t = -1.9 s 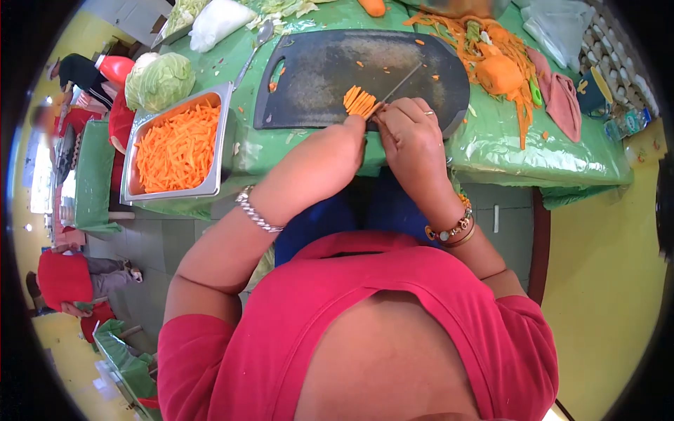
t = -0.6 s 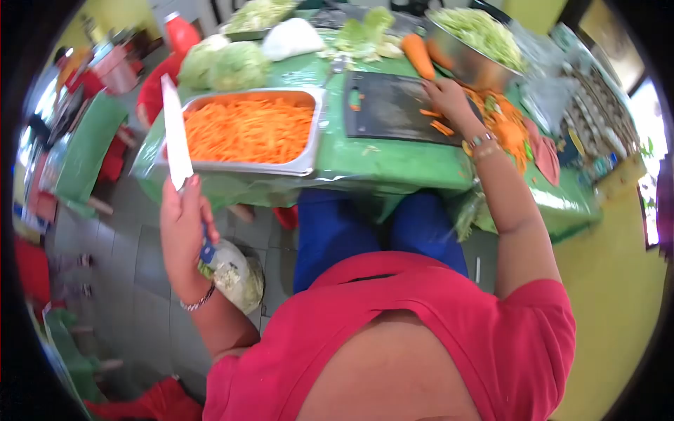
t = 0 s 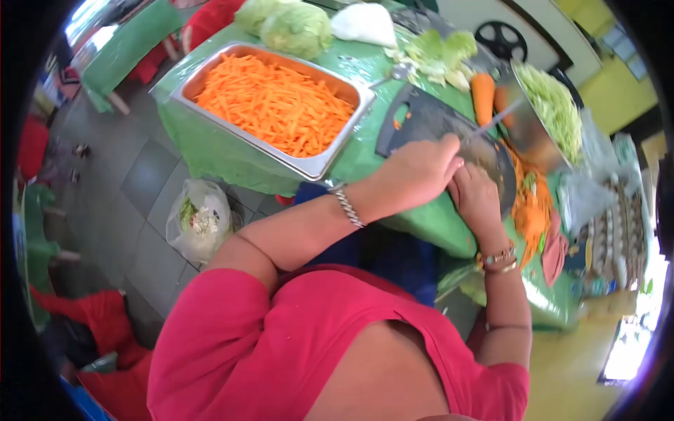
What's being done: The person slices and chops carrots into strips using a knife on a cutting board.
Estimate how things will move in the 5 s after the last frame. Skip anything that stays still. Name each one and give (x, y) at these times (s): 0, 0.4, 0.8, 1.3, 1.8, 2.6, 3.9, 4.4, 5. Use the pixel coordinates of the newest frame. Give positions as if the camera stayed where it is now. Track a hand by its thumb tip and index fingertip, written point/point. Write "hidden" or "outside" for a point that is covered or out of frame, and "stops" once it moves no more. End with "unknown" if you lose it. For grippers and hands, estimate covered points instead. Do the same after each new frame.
kitchen knife with blue handle: (469, 138) (445, 156) (194, 110) (153, 115) (154, 116) (166, 109) (437, 138) (433, 171) (429, 145)
thick peeled carrot chunk: (532, 219) (532, 219) (532, 219) (532, 219) (532, 219) (532, 219) (529, 218) (539, 188) (488, 166)
left hand: (461, 163)/(445, 153) (433, 189)/(414, 184) (199, 142)/(211, 139) (160, 132)/(170, 136) (162, 132)/(171, 137) (175, 128)/(182, 133) (427, 153)/(422, 144) (414, 182)/(406, 175) (412, 165)/(411, 157)
right hand: (444, 179)/(458, 179) (470, 141)/(470, 158) (287, 80)/(290, 73) (240, 70)/(236, 62) (271, 99)/(263, 82) (278, 100)/(279, 93) (525, 228)/(534, 202) (541, 201)/(550, 171) (475, 171)/(493, 150)

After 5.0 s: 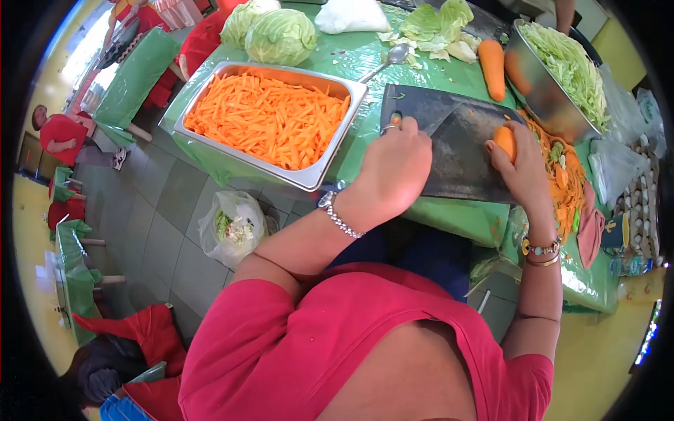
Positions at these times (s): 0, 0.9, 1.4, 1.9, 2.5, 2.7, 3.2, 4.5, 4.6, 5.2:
kitchen knife with blue handle: (432, 132) (467, 161) (465, 169) (469, 164) (472, 162) (468, 165) (460, 167) (478, 166) (462, 178) (455, 154)
thick peeled carrot chunk: (504, 144) (484, 172) (480, 170) (478, 169) (481, 176) (481, 176) (481, 176) (489, 175) (487, 177) (494, 178)
notched carrot slice: hidden hidden hidden hidden hidden hidden (464, 152) (464, 152) (464, 152) (438, 131)
left hand: (417, 155)/(415, 147) (453, 194)/(443, 175) (441, 201)/(428, 192) (445, 196)/(435, 187) (452, 190)/(441, 182) (449, 193)/(437, 186) (442, 196)/(429, 189) (457, 195)/(442, 192) (441, 211)/(425, 210) (436, 190)/(417, 184)
right hand: (491, 151)/(508, 125) (484, 163)/(499, 153) (484, 164)/(494, 159) (483, 167)/(492, 163) (506, 136)/(524, 125) (457, 112)/(467, 74) (478, 179)/(504, 148) (479, 188)/(503, 167) (480, 182)/(503, 162) (491, 181)/(510, 166)

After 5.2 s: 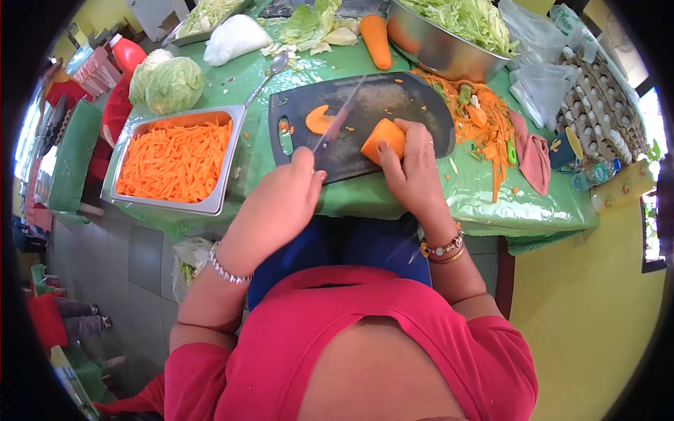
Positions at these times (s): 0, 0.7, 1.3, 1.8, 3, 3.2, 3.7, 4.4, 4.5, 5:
kitchen knife with blue handle: (329, 135) (365, 147) (375, 131) (370, 140) (384, 130) (373, 145) (385, 128) (381, 131) (376, 136) (377, 131)
left hand: (322, 175)/(302, 176) (348, 184)/(334, 183) (364, 166)/(352, 162) (363, 166)/(349, 164) (365, 163)/(356, 157) (356, 174)/(347, 170) (368, 156)/(357, 158) (365, 162)/(352, 158) (359, 167)/(346, 164) (362, 161)/(353, 161)
right hand: (380, 146)/(400, 124) (375, 147)/(397, 121) (397, 109)/(415, 72) (346, 67)/(344, 35) (395, 127)/(405, 132) (395, 127)/(405, 132) (403, 124)/(407, 126) (395, 127)/(405, 133) (395, 128)/(405, 134) (383, 138)/(399, 139)

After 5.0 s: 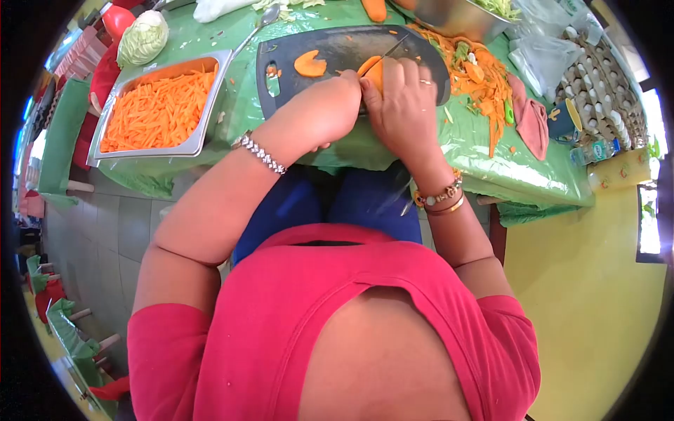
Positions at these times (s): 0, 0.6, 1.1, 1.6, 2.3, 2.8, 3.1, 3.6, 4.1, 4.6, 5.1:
kitchen knife with blue handle: (369, 69) (371, 70) (373, 68) (368, 72) (361, 76) (351, 90) (337, 86) (340, 48) (334, 41) stops
thick peeled carrot chunk: (379, 77) (381, 72) (383, 73) (383, 75) (387, 70) (391, 69) (404, 71) (410, 60) stops
left hand: (351, 98)/(342, 100) (356, 94)/(345, 91) (355, 97)/(344, 97) (348, 100)/(337, 98) (340, 108)/(332, 107) (331, 118)/(322, 119) (323, 117)/(306, 115) (344, 72)/(340, 76) (337, 71)/(338, 72) unknown
right hand: (374, 73)/(391, 75) (387, 61)/(400, 67) (390, 62)/(400, 68) (391, 64)/(400, 69) (373, 68)/(399, 72) (379, 67)/(404, 68) (390, 72)/(416, 56) (407, 68)/(429, 45) (402, 72)/(424, 46) (403, 78)/(426, 47) (402, 78)/(423, 48)

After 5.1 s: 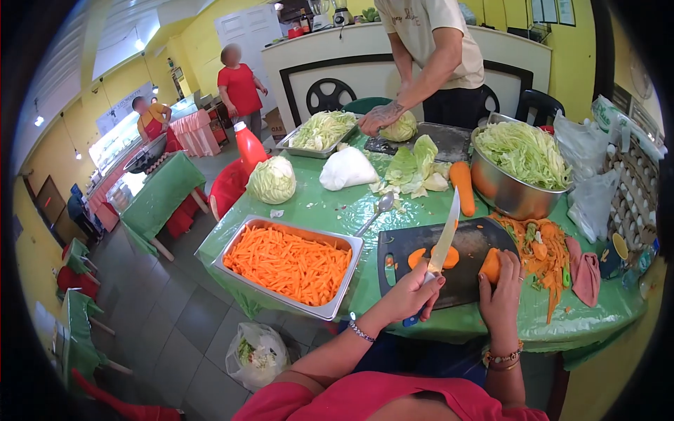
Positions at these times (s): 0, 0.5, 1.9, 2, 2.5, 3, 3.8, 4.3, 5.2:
kitchen knife with blue handle: (440, 253) (441, 256) (440, 256) (439, 255) (441, 265) (435, 266) (435, 268) (434, 267) (443, 281)
thick peeled carrot chunk: (491, 265) hidden (491, 266) (491, 265) (491, 267) (489, 269) (482, 280) (488, 271) (485, 271)
left hand: (442, 278)/(439, 279) (442, 277)/(442, 277) (442, 277)/(441, 277) (442, 277)/(441, 276) (444, 282)/(438, 284) (439, 283)/(439, 282) (439, 285)/(440, 280) (438, 286)/(437, 282) (438, 299)/(425, 299)

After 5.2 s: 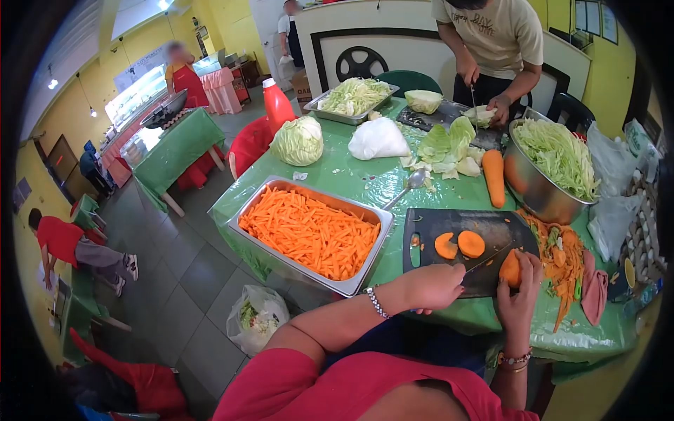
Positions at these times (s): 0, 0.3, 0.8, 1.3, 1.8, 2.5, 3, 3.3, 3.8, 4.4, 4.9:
kitchen knife with blue handle: (470, 272) (457, 261) (451, 255) (453, 254) (447, 250) (429, 238) (447, 254) (471, 269) (458, 268) (464, 281) (452, 284)
thick peeled carrot chunk: (511, 268) (511, 269) (515, 269) (516, 269) (539, 263) (556, 262) stops
notched carrot slice: (445, 246) (445, 246) (445, 246) (445, 246) (445, 246) (445, 244) (484, 247) (480, 269) (481, 268) (474, 276) (473, 280)
stack of round carrot slices: (471, 244) (464, 234) stops
left hand: (463, 289)/(449, 287) (451, 279)/(442, 270) (444, 273)/(441, 268) (446, 274)/(442, 270) (443, 269)/(448, 259) (435, 255)/(431, 258) (441, 279)/(430, 276) (451, 291)/(447, 281) (445, 285)/(435, 279) (446, 299)/(436, 295) (430, 302)/(423, 298)
right hand: (509, 281)/(520, 253) (510, 283)/(520, 254) (511, 274)/(521, 250) (514, 275)/(524, 251) (538, 268)/(553, 247) (449, 260)/(455, 252) (491, 267)/(491, 261) (480, 286)/(483, 279) (484, 283)/(490, 278) (480, 294)/(481, 284) (479, 291)/(483, 284)

